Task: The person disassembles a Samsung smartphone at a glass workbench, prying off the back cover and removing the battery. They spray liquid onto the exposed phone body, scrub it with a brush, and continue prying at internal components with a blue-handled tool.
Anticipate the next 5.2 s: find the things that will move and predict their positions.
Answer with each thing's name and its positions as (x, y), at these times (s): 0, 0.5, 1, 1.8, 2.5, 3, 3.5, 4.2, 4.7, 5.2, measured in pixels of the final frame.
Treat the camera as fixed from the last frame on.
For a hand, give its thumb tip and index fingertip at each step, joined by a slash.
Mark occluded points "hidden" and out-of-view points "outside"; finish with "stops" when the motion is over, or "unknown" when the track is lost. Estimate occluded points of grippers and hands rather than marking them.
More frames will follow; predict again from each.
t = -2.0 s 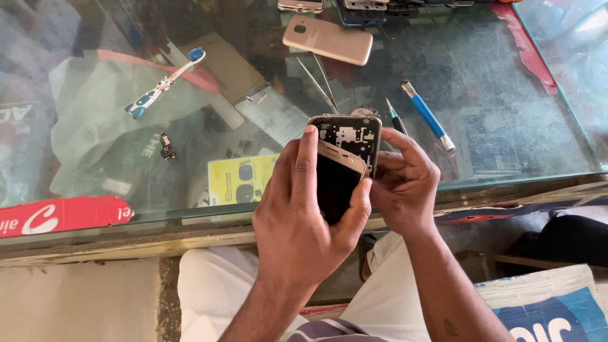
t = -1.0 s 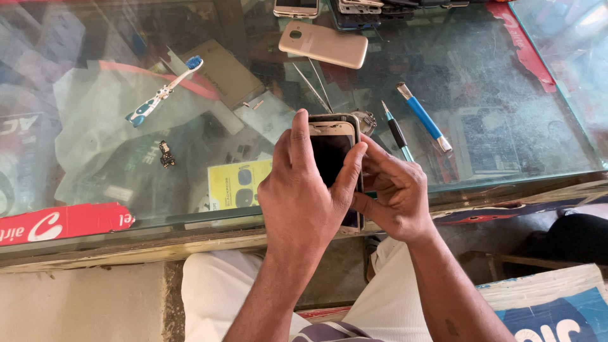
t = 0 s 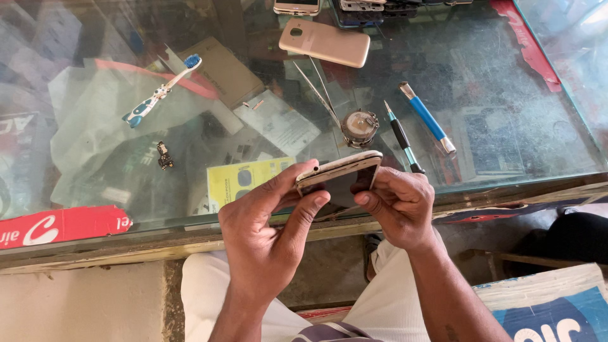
Samsung smartphone with loose screen: (339, 182) (335, 185) (311, 176) (314, 188) (314, 189) (314, 180) (313, 172) (313, 181) stops
left hand: (322, 198)/(310, 163) (318, 193)/(304, 167) (277, 182)/(255, 162) (300, 205)/(293, 182) (301, 205)/(295, 183) (286, 188)/(270, 185) (261, 189)/(257, 175) (265, 194)/(260, 188) (260, 196)/(257, 195) (269, 192)/(257, 190)
right hand: (357, 194)/(358, 181) (354, 194)/(355, 180) (343, 198)/(349, 167) (350, 181)/(347, 166) (346, 185)/(347, 168) (351, 177)/(349, 159) (352, 176)/(354, 155) (347, 184)/(350, 162) (347, 190)/(346, 163) (349, 187)/(340, 187)

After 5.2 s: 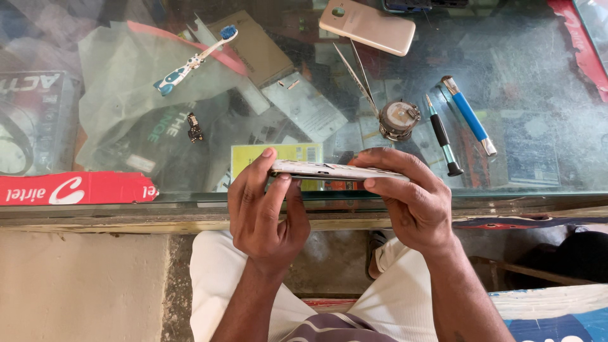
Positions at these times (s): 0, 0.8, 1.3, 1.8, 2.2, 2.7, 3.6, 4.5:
Samsung smartphone with loose screen: (337, 172) (334, 171) (335, 168) (338, 161) (337, 160) (338, 160) (337, 161) (339, 156)
left hand: (293, 176)/(284, 173) (284, 184)/(282, 183) (296, 182)/(288, 179) (300, 176)/(292, 167) (299, 179)/(290, 161) (310, 176)/(292, 163) (296, 173)/(289, 167) (292, 173)/(295, 159)
right hand: (374, 181)/(368, 179) (377, 188)/(355, 179) (380, 187)/(357, 170) (375, 175)/(362, 164) (373, 176)/(363, 164) (373, 176)/(363, 165) (371, 178)/(361, 167) (377, 170)/(369, 157)

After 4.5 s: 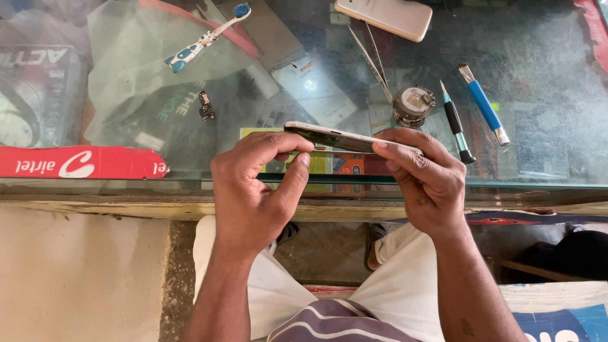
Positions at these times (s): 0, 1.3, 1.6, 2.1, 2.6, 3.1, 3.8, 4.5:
left hand: (302, 156)/(305, 141) (313, 139)/(315, 130) (307, 136)/(301, 125) (307, 132)/(296, 126) (309, 125)/(294, 127) (311, 124)/(310, 106) (305, 130)/(306, 124) (310, 136)/(318, 129)

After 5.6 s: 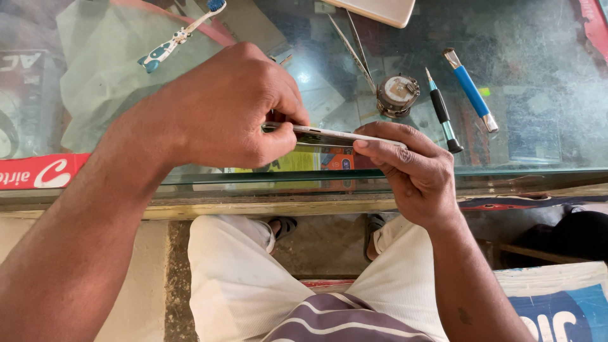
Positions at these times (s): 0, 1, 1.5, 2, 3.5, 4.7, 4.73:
Samsung smartphone with loose screen: (334, 137) (336, 141) (336, 141) (341, 142) (345, 140) (340, 124) (343, 124)
left hand: (279, 134)/(289, 132) (278, 143)/(281, 119) (277, 140)/(282, 121) (300, 141)/(294, 123) (332, 146)/(340, 125) (310, 112)/(288, 65) (314, 119)/(291, 64)
right hand: (375, 153)/(360, 142) (373, 151)/(364, 141) (375, 150)/(377, 133) (374, 149)/(378, 129) (369, 143)/(365, 134) (367, 142)/(381, 106) (368, 141)/(382, 105)

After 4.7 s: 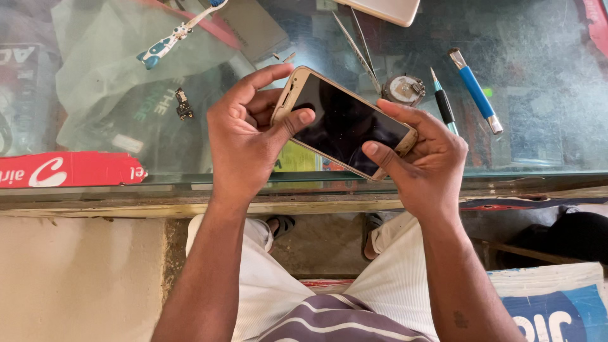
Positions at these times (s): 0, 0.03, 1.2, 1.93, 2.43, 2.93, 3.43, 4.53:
Samsung smartphone with loose screen: (343, 123) (345, 124) (350, 121) (319, 101) (293, 104) (299, 108) (302, 112) (289, 116)
gold Samsung back cover: (377, 6) (377, 6) (377, 6) (377, 6) (377, 6) outside outside (320, 100)
left hand: (312, 112)/(291, 63) (316, 119)/(293, 62) (330, 151)/(316, 59) (319, 116)/(311, 83) (295, 101)/(269, 53) (302, 108)/(259, 35) (306, 114)/(267, 38) (298, 119)/(261, 35)
right hand: (370, 142)/(384, 106) (371, 141)/(385, 105) (363, 152)/(380, 95) (330, 138)/(325, 112) (303, 180)/(300, 135) unknown

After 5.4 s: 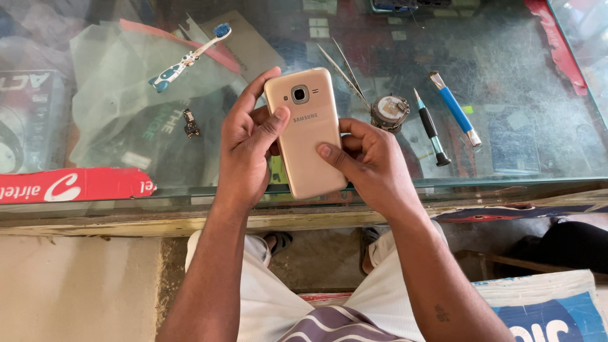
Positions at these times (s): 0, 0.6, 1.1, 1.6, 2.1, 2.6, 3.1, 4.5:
Samsung smartphone with loose screen: (305, 133) (307, 141) (308, 151) (306, 161) (306, 166) (306, 147) (305, 122) (315, 80)
gold Samsung back cover: (305, 133) (307, 141) (308, 151) (306, 161) (306, 166) (306, 147) (305, 122) (315, 80)
left hand: (288, 115)/(274, 73) (260, 98)/(278, 95) (267, 101)/(279, 118) (277, 101)/(288, 118) (278, 103)/(287, 130) (270, 103)/(285, 118) (285, 110)/(291, 121) (315, 140)/(308, 115)
right hand: (321, 146)/(320, 131) (317, 155)/(320, 138) (318, 164)/(321, 146) (313, 107)/(306, 120) (317, 103)/(309, 120) (321, 113)/(307, 123) (329, 124)/(317, 109) (322, 134)/(331, 90)

